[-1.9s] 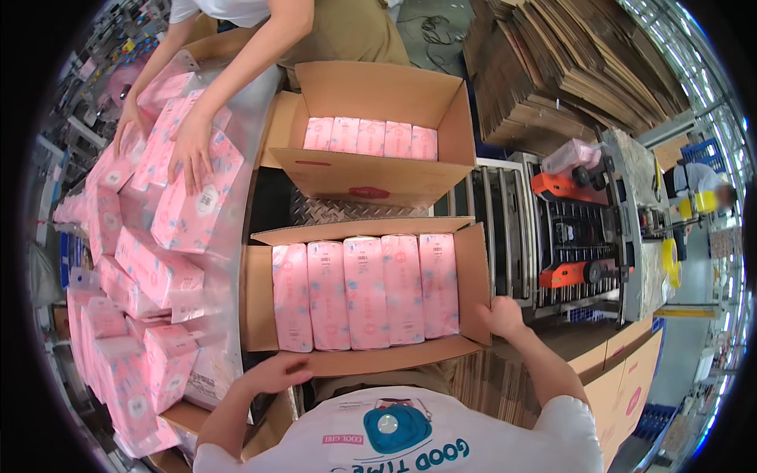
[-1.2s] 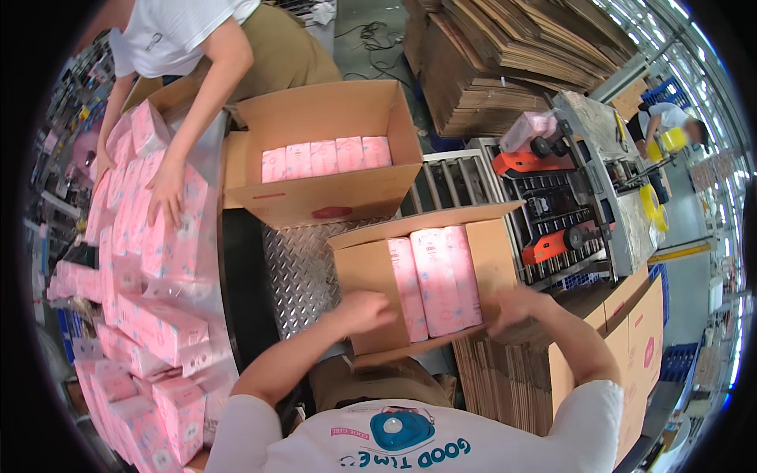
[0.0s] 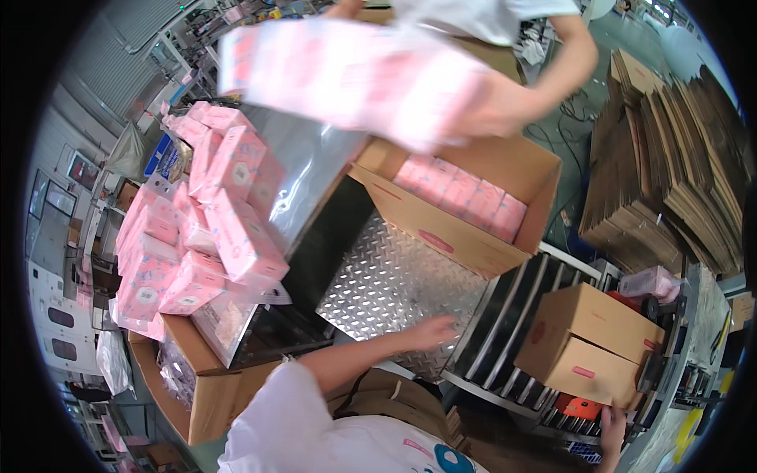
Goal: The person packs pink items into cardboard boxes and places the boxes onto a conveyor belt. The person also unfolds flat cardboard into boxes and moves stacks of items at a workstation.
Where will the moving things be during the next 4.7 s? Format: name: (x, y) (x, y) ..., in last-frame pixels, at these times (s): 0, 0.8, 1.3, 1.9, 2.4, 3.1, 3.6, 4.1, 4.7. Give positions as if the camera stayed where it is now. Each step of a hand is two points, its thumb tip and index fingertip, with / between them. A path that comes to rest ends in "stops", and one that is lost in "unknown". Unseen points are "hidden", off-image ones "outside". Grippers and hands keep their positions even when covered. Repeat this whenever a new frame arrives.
cardboard box with red logo: (589, 346) (585, 397) (585, 397) hidden hidden hidden hidden hidden hidden
cardboard box with red logo: outside outside outside (373, 328) (409, 349) (384, 331) (386, 358) (422, 350) (409, 329)
left hand: (456, 336)/(457, 321) (305, 236)/(299, 222) (318, 354)/(320, 271) (340, 326)/(353, 314) (362, 378)/(362, 370) (303, 276)/(303, 245) (325, 291)/(347, 297) (337, 347)/(331, 313) (219, 317)/(224, 281)
right hand: (607, 412)/(615, 403) outside unknown

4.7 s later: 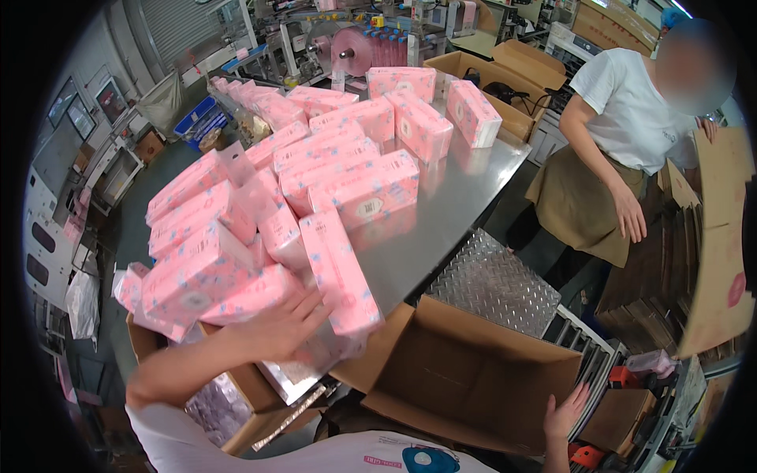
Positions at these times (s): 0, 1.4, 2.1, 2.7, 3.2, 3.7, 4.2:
row of pink tissue packs: hidden (402, 184) (494, 379) (492, 366) (470, 380) (448, 378) (448, 378)
left hand: (317, 356)/(332, 314) (347, 146)/(348, 167) (414, 383)/(415, 368) (464, 349)/(454, 334) (397, 357)/(406, 342) (246, 397)/(243, 396) (205, 380)/(208, 380)
right hand: (558, 399)/(581, 385) (495, 204)/(482, 213) (503, 442)/(506, 438) (492, 366)/(503, 360) (466, 385)/(482, 373) (424, 395)/(429, 387) (427, 380)/(431, 371)

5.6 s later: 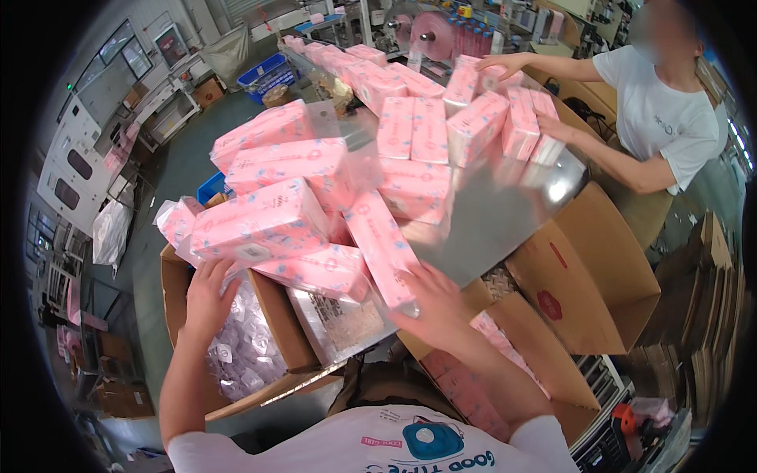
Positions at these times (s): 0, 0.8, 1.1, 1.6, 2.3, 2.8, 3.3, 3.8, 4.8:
row of pink tissue packs: (408, 171) (407, 179) (405, 183) (455, 187) (457, 161) (451, 151) (462, 169) (490, 187) (519, 387)
pink tissue pack: (317, 271) (326, 274) (320, 277) (311, 262) (389, 218) stops
left hand: (237, 282)/(231, 261) (341, 305)/(358, 260) (334, 302)/(354, 260) (385, 275)/(392, 238) (433, 130)/(413, 110) (387, 111)/(378, 115) (427, 112)/(413, 128) (437, 111)/(444, 136) (485, 373)/(522, 347)
right hand: (397, 314)/(405, 268) (416, 270)/(420, 212) (429, 268)/(430, 216) (530, 295)/(552, 248) (474, 186)/(518, 183) (491, 162)/(527, 150) (494, 204)/(508, 180) (567, 222)/(552, 226) (525, 403)/(563, 399)

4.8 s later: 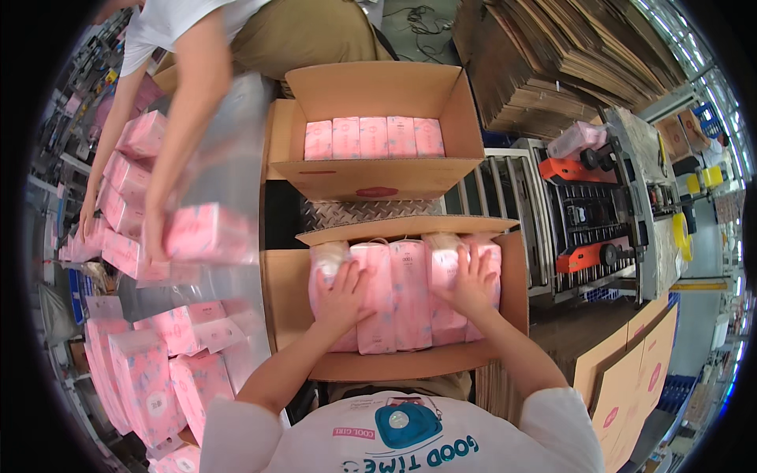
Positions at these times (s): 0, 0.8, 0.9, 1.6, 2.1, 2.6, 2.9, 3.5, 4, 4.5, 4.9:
cardboard box with red logo: (396, 298) (464, 281) (460, 282) (459, 270) (538, 207) (597, 203) (629, 262) (629, 262) (629, 262) hidden hidden
cardboard box with red logo: (633, 384) (633, 384) (633, 384) (633, 384) (633, 384) (649, 385) (658, 386) (618, 469) (580, 469) (399, 432) (333, 447)
row of pink tissue packs: (406, 296) (471, 281) (471, 281) hidden hidden hidden hidden hidden hidden hidden hidden
left hand: (373, 312)/(366, 267) (366, 315)/(355, 302) (380, 314)/(370, 300) (392, 275)/(363, 258) (476, 213)/(449, 194) (571, 229)/(561, 210) outside/(680, 433) unknown
right hand: (436, 289)/(466, 246) (539, 281)/(547, 283) (529, 292)/(537, 290) (522, 279)/(545, 287) (551, 217)/(563, 198) (599, 258)/(601, 241) (605, 375)/(620, 368) (654, 420)/(656, 419) unknown

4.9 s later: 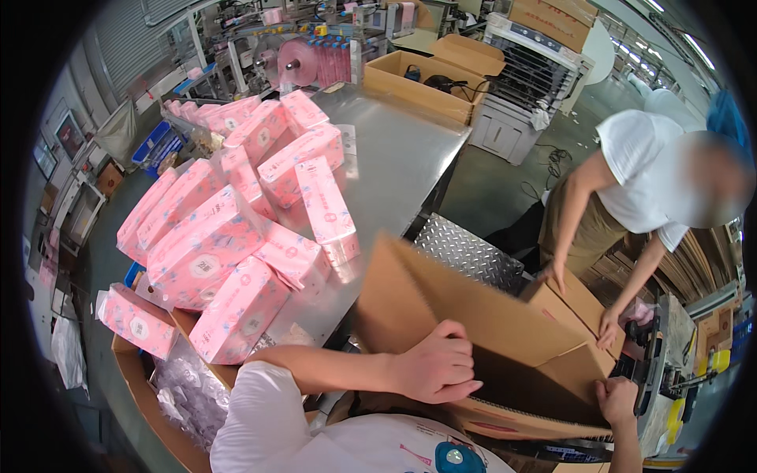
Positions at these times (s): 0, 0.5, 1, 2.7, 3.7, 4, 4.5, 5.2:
cardboard box with red logo: (485, 343) (465, 353) (469, 345) (426, 349) (359, 286) stops
row of pink tissue packs: hidden hidden hidden (213, 254) (239, 236) (231, 246) (251, 252) (257, 273)
left hand: (472, 384)/(452, 381) (439, 385)/(446, 378) (442, 333)/(449, 297) (314, 349)/(317, 349) (223, 226)/(214, 210) (156, 188)/(144, 172) (163, 216)/(173, 227) (167, 246)/(177, 259)
right hand: (596, 389)/(604, 397) (501, 455)/(500, 430) (567, 389)/(555, 383) (535, 333)/(542, 324) (271, 235)/(283, 187) (306, 298)/(302, 247) (309, 249)/(342, 201) (331, 247)/(340, 243)

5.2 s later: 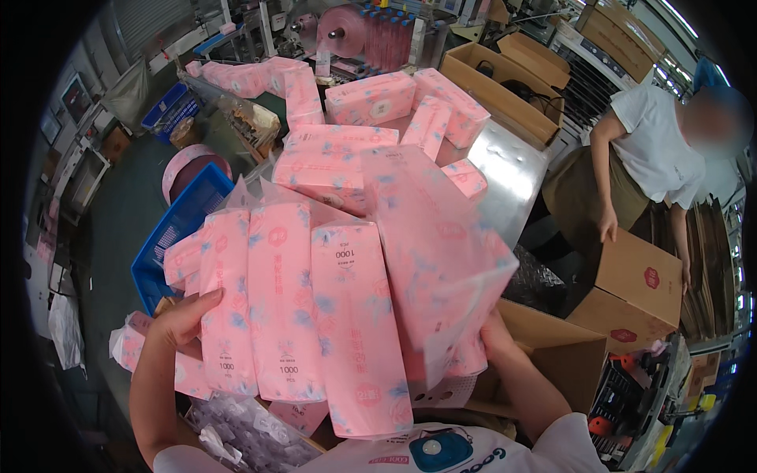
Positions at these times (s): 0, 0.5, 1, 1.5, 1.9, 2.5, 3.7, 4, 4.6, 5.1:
row of pink tissue packs: (337, 307) (325, 297) (334, 303) (559, 328) (513, 374) stops
pink tissue pack: hidden hidden hidden hidden (414, 327) (414, 327) (482, 350) (471, 363) stops
left hand: (219, 291)/(225, 294) (220, 291)/(228, 301) (227, 302)/(235, 299) (498, 391)/(505, 365) (487, 383)/(480, 352) (541, 379)/(538, 355) (427, 403)/(417, 377) (261, 459)/(255, 459) (315, 408)/(305, 405) (249, 430)/(255, 432)
right hand: (463, 301)/(457, 287) (441, 207)/(432, 213) (431, 312)/(420, 306) (618, 394)/(615, 365) (554, 403)/(575, 387) (512, 371)/(517, 360) (485, 357)/(495, 335) (470, 334)/(480, 319) (467, 357)/(468, 344) (491, 370)/(489, 362)

